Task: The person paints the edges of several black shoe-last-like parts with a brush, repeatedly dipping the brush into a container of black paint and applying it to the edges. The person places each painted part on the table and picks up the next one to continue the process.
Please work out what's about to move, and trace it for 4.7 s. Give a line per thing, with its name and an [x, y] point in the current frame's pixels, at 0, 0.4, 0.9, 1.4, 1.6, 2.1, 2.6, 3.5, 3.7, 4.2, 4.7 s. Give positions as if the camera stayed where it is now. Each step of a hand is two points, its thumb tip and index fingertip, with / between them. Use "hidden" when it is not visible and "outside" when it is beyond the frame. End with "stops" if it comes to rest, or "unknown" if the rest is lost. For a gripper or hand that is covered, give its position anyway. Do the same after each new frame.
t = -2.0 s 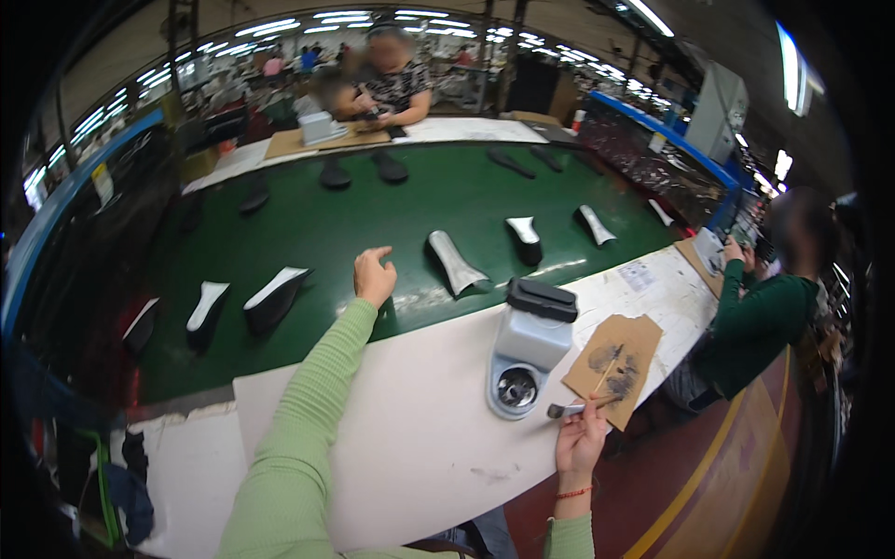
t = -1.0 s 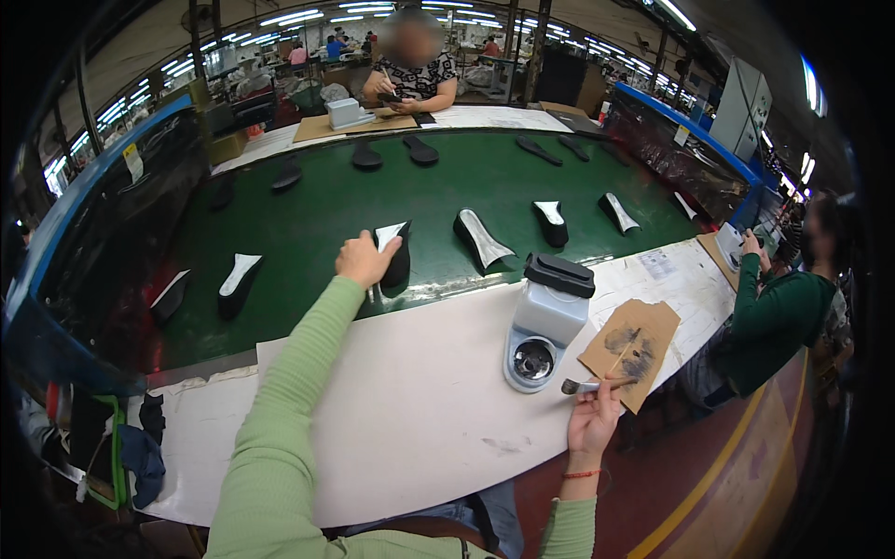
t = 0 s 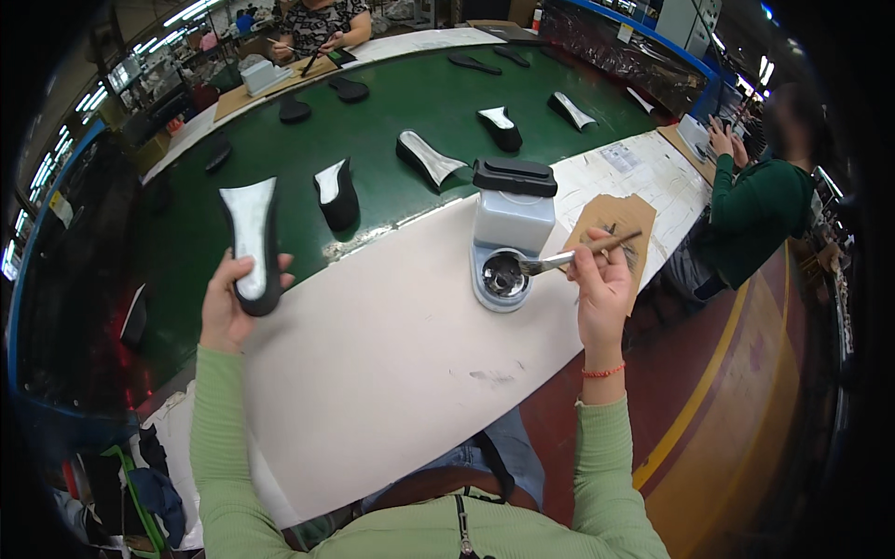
black wedge heel with white top: [253, 245] [403, 350] [409, 352] [418, 363] [426, 371] [427, 386] [439, 417] [426, 400] [425, 399] [427, 390] [426, 381]
wooden-handled paint brush: [578, 253] [545, 249] [542, 245] [540, 279] [550, 342] [564, 331] [602, 306] [618, 323] [616, 327] [604, 331] [596, 349]
left hand: [246, 266]/[263, 241] [369, 328]/[421, 331] [398, 339]/[427, 332] [398, 341]/[418, 307] [406, 355]/[423, 298] [409, 380]/[420, 298] [429, 431]/[462, 352] [431, 405]/[453, 321] [431, 401]/[451, 316] [430, 393]/[439, 297] [428, 380]/[430, 285]
right hand: [581, 252]/[588, 231] [536, 253]/[553, 228] [529, 257]/[543, 234] [540, 285]/[561, 246] [504, 358]/[602, 315] [544, 355]/[606, 270] [606, 304]/[642, 227] [599, 333]/[698, 251] [567, 343]/[698, 261] [547, 346]/[680, 265] [522, 360]/[669, 289]

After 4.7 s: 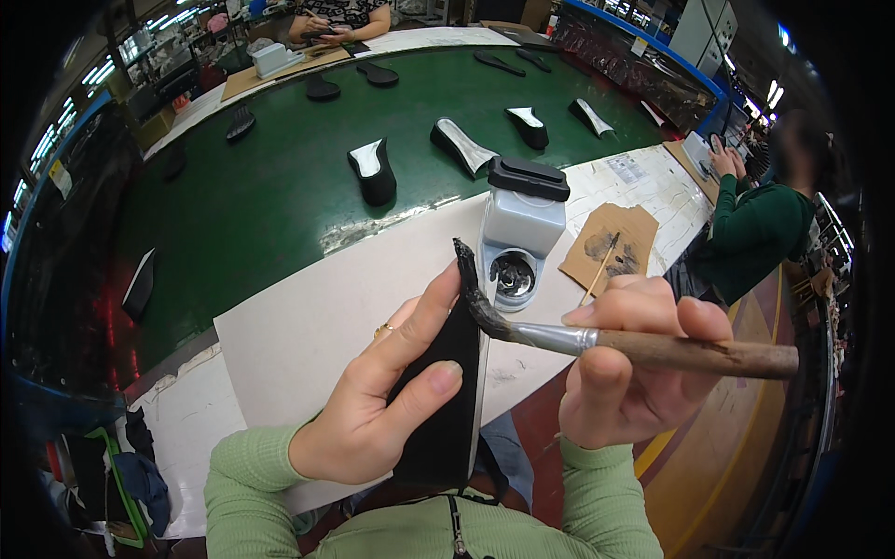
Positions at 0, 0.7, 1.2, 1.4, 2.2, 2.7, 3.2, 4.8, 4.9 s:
black wedge heel with white top: [447, 375] [441, 362] [436, 353] [431, 348] [421, 341] [393, 350] [395, 341] [420, 334] [417, 335]
wooden-handled paint brush: [629, 347] [618, 356] [603, 367] [597, 371] [590, 368] [568, 264] [550, 260] [571, 312] [568, 313]
right hand: [556, 356]/[696, 295] [536, 365]/[680, 306] [523, 376]/[656, 320] [520, 383]/[651, 323] [563, 381]/[629, 295] [556, 267]/[579, 244] [540, 261]/[552, 245] [556, 322]/[628, 250] [554, 321]/[626, 249]

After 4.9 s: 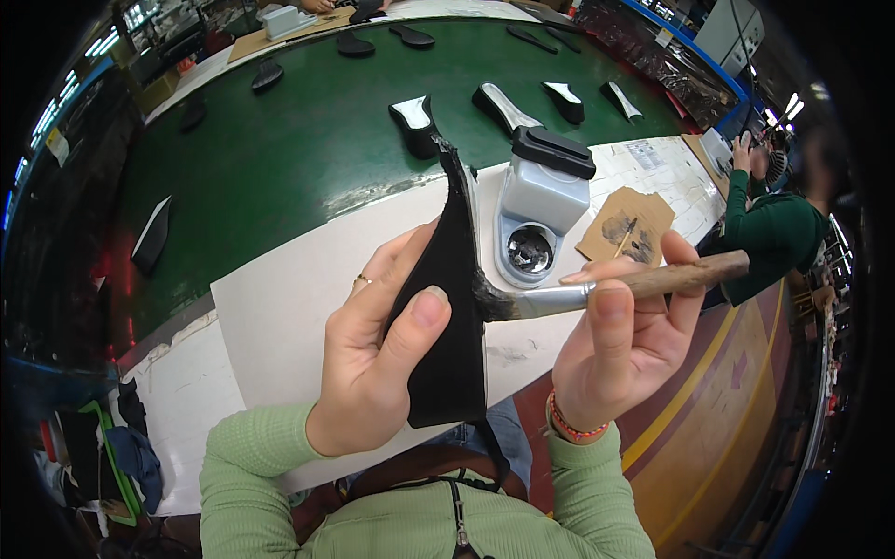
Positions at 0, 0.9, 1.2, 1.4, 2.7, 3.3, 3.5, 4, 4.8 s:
black wedge heel with white top: [447, 300] [433, 271] [427, 266] [423, 266] [429, 287] [437, 319] [437, 324] [444, 341] [432, 322]
wooden-handled paint brush: [615, 288] [604, 295] [599, 309] [599, 316] [613, 378] [624, 406] [632, 412] [649, 421] [584, 317]
left hand: [436, 300]/[441, 237] [414, 271]/[414, 201] [404, 263]/[403, 197] [386, 254]/[387, 188] [397, 232]/[432, 209] [411, 261]/[467, 268] [412, 269]/[472, 280] [414, 283]/[487, 293] [393, 263]/[466, 276]
right hand: [606, 294]/[673, 228] [592, 298]/[656, 228] [586, 314]/[655, 239] [574, 323]/[659, 251] [532, 388]/[653, 331] [525, 446]/[645, 369] [518, 465]/[649, 374] [513, 453]/[624, 362] [575, 340]/[593, 214]

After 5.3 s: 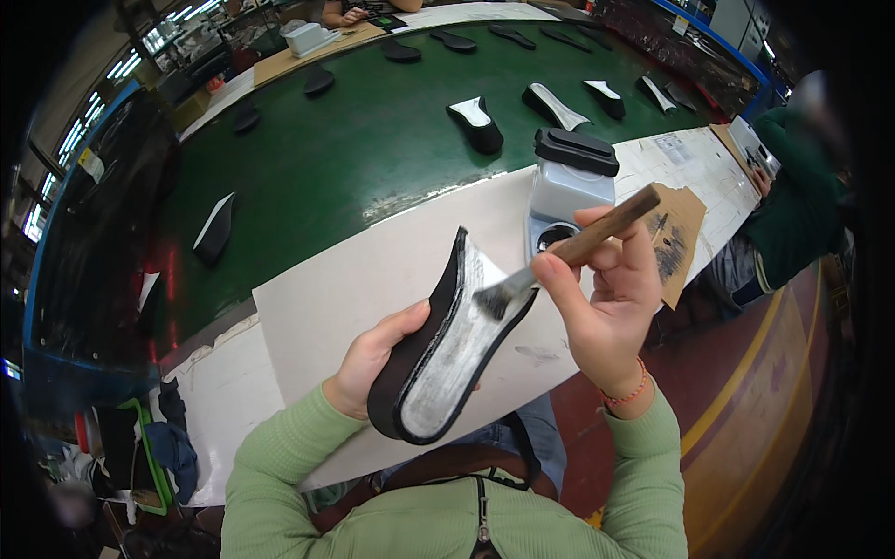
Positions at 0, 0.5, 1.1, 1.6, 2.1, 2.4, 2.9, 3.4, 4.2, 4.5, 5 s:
black wedge heel with white top: [445, 342] [388, 318] [378, 296] [466, 339] [465, 330] [458, 325] [454, 322] [446, 320] [436, 315] [429, 310] [419, 302]
wooden-handled paint brush: [566, 253] [604, 228] [571, 254] [593, 248] [654, 290] [655, 291] [659, 299] [653, 301] [639, 312] [635, 315] [629, 328]
left hand: [411, 301]/[469, 317] [319, 342]/[357, 301] [335, 276]/[350, 253] [429, 343]/[447, 241] [459, 371]/[434, 222] [462, 369]/[427, 223] [463, 369]/[424, 226] [453, 357]/[421, 231] [431, 336]/[411, 236] unknown
right hand: [546, 263]/[581, 218] [593, 232]/[609, 205] [578, 241]/[578, 230] [607, 237]/[617, 178] [653, 294]/[721, 238] [669, 306]/[703, 220] [645, 321]/[718, 220] [597, 329]/[707, 240] [571, 339]/[689, 253] [565, 341]/[684, 256] [565, 349]/[677, 271]

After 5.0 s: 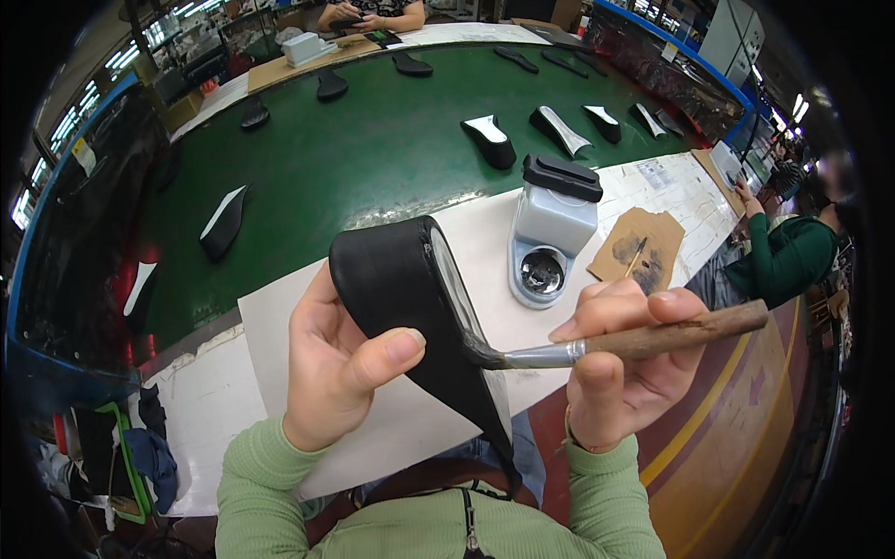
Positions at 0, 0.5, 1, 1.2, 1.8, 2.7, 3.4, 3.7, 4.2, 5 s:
black wedge heel with white top: [417, 319] [408, 312] [401, 303] [400, 300] [441, 330] [427, 287] [414, 279] stops
wooden-handled paint brush: [615, 344] [612, 358] [612, 368] [612, 375] [633, 297] [583, 303] [584, 325] [585, 336] [591, 366] [597, 420]
left hand: [413, 340]/[396, 248] [400, 328]/[383, 246] [392, 320]/[373, 238] [387, 315]/[373, 238] [394, 313]/[423, 264] [392, 254]/[417, 237] [391, 255]/[395, 226] [384, 252]/[390, 222] [378, 245]/[386, 223] [356, 234]/[391, 229]
right hand: [555, 364]/[659, 293] [552, 380]/[654, 310] [548, 389]/[640, 327] [546, 398]/[640, 337] [637, 305]/[687, 238] [580, 300]/[610, 250] [570, 332]/[615, 268] [566, 347]/[620, 282] [550, 382]/[624, 320] [548, 445]/[646, 400]

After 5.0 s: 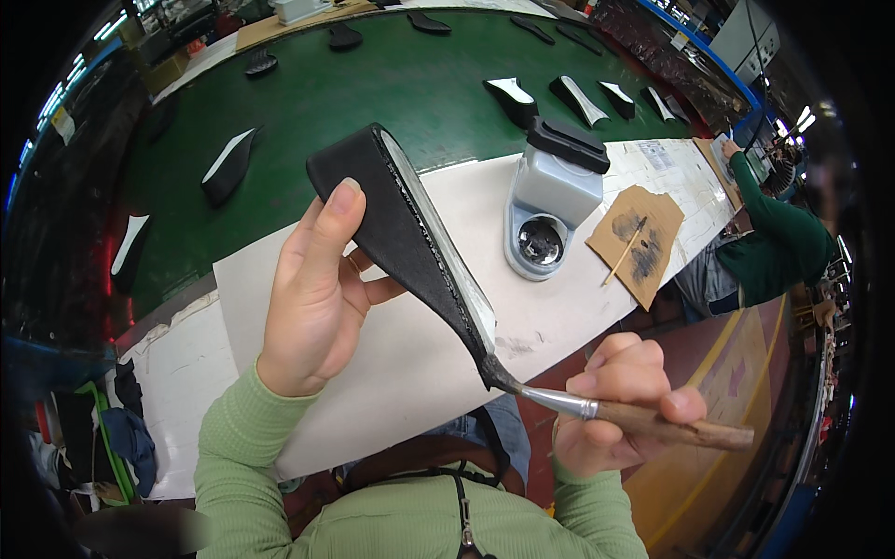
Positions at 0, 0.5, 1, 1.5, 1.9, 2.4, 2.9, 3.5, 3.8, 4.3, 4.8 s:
black wedge heel with white top: [403, 235] [404, 236] [401, 273] [402, 273] [370, 228] [347, 180] [383, 164] [430, 195] [430, 197] [429, 197] [426, 186]
wooden-handled paint brush: [618, 414] [635, 394] [522, 433] [518, 423] [569, 383] [608, 279] [603, 284] [584, 318] [572, 338] [567, 363] [607, 293]
left hand: [344, 185]/[384, 183] [330, 178]/[389, 186] [331, 200]/[408, 208] [332, 191]/[419, 194] [304, 170]/[372, 164] [331, 147]/[298, 130] [375, 125]/[346, 120] [425, 151]/[384, 132] [424, 151]/[384, 133] [418, 147]/[384, 133] [390, 135]/[419, 143]
right hand: [561, 439]/[672, 394] [638, 418]/[694, 349] [460, 427]/[524, 439] [465, 419]/[534, 435] [540, 409]/[588, 355] [621, 277]/[613, 258] [616, 279]/[608, 262] [550, 331]/[608, 306] [528, 351]/[590, 322] [515, 368]/[580, 349] [629, 286]/[626, 261]

